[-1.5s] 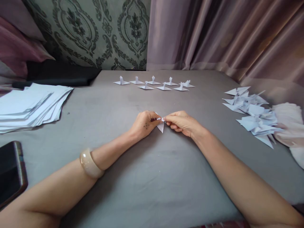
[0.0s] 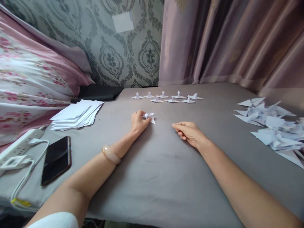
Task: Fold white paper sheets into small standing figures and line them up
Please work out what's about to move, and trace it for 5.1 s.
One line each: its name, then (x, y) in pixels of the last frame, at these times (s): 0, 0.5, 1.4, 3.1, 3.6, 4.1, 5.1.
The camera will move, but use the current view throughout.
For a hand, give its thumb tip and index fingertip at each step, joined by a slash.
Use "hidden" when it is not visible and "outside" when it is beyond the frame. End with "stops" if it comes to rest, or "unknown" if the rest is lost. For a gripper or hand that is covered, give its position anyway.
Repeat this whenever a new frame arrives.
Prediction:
folded white paper figure: (150, 117) (145, 105) (144, 101) stops
small white paper sheet: hidden hidden hidden (69, 113) (72, 111) (79, 98) (161, 129)
left hand: (149, 119)/(146, 115) (143, 107)/(143, 109) (143, 101)/(142, 102) (64, 108)/(61, 110) (78, 119)/(73, 115) (73, 93)/(73, 94) (159, 125)/(159, 116)
right hand: (173, 126)/(176, 128) (170, 126)/(175, 130) (170, 126)/(172, 130) (167, 128)/(171, 130) (167, 127)/(171, 130) (165, 126)/(169, 130) (165, 128)/(166, 126)

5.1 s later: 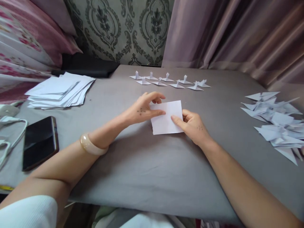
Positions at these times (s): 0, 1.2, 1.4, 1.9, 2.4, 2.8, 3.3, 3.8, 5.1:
left hand: (165, 113)/(165, 102) (160, 123)/(158, 127) (161, 118)/(153, 127) (158, 118)/(154, 122) (157, 115)/(154, 121) (157, 115)/(154, 121) (156, 115)/(153, 120) (156, 114)/(153, 120) (161, 119)/(162, 121)
right hand: (171, 116)/(170, 114) (179, 127)/(176, 131) (177, 122)/(177, 129) (176, 116)/(180, 124) (178, 117)/(181, 124) (177, 117)/(181, 123) (176, 116)/(180, 124) (177, 117)/(181, 123) (176, 119)/(169, 120)

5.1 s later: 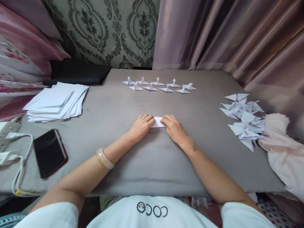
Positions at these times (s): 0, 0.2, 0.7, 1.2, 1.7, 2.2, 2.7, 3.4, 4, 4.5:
small white paper sheet: (158, 122) (157, 122) (157, 122) (156, 122) (156, 120) (154, 126) (154, 126) (153, 123) stops
left hand: (152, 124)/(153, 125) (151, 132)/(154, 128) (150, 136)/(151, 128) (149, 129)/(148, 128) (154, 127)/(156, 129) (148, 132)/(151, 130) (149, 132)/(152, 133) (149, 122)/(148, 128) stops
right hand: (165, 123)/(159, 124) (162, 130)/(157, 125) (158, 136)/(156, 126) (166, 128)/(166, 128) (165, 127)/(164, 124) (163, 131)/(158, 132) (163, 133)/(156, 128) (158, 123)/(158, 126) stops

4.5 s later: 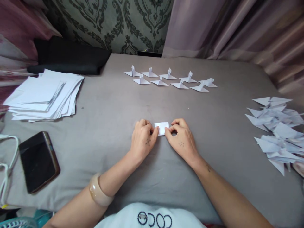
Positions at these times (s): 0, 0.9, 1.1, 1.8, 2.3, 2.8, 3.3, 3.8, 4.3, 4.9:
small white paper sheet: (161, 129) (163, 129) (162, 130) (162, 130) (163, 130) (164, 134) (172, 131) (173, 138) (169, 140) (168, 140)
left hand: (157, 128)/(154, 135) (159, 129)/(160, 129) (159, 131)/(161, 129) (155, 135)/(159, 130) (162, 126)/(161, 123) (163, 126)/(164, 124) (171, 126)/(170, 119) (178, 133)/(174, 130) (176, 133)/(172, 132) (173, 131)/(171, 131)
right hand: (167, 129)/(169, 135) (167, 130)/(168, 129) (167, 132)/(162, 132) (173, 145)/(161, 137) (174, 143)/(167, 141) (174, 136)/(172, 134) (175, 133)/(173, 128) (179, 133)/(178, 134) (175, 136)/(175, 135) (181, 139)/(169, 131)

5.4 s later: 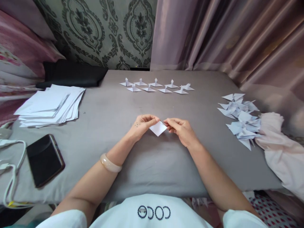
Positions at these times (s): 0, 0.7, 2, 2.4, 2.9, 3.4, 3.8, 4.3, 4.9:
small white paper sheet: (158, 128) (157, 131) (155, 132) (154, 133) (153, 132) (154, 132) (154, 132) (153, 132) (154, 128)
left hand: (160, 119)/(159, 122) (161, 122)/(159, 125) (160, 125)/(160, 127) (160, 127)/(158, 129) (159, 126)/(158, 127) (159, 125)/(158, 127) (159, 126)/(158, 128) (159, 125)/(157, 127) (160, 123)/(157, 124)
right hand: (166, 120)/(163, 123) (161, 127)/(161, 129) (160, 126)/(161, 126) (160, 127)/(161, 128) (159, 126)/(160, 127) (159, 126)/(160, 126) (159, 126)/(160, 126) (159, 125)/(160, 127) (160, 124)/(161, 125)

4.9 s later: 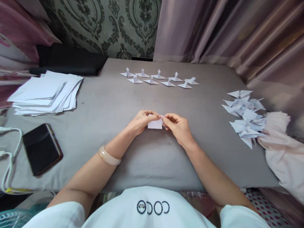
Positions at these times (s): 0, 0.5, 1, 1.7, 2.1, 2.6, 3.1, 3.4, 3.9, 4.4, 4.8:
small white paper sheet: (155, 122) (155, 122) (155, 121) (155, 121) (154, 121) (155, 121) (155, 119) (155, 119) (155, 117) stops

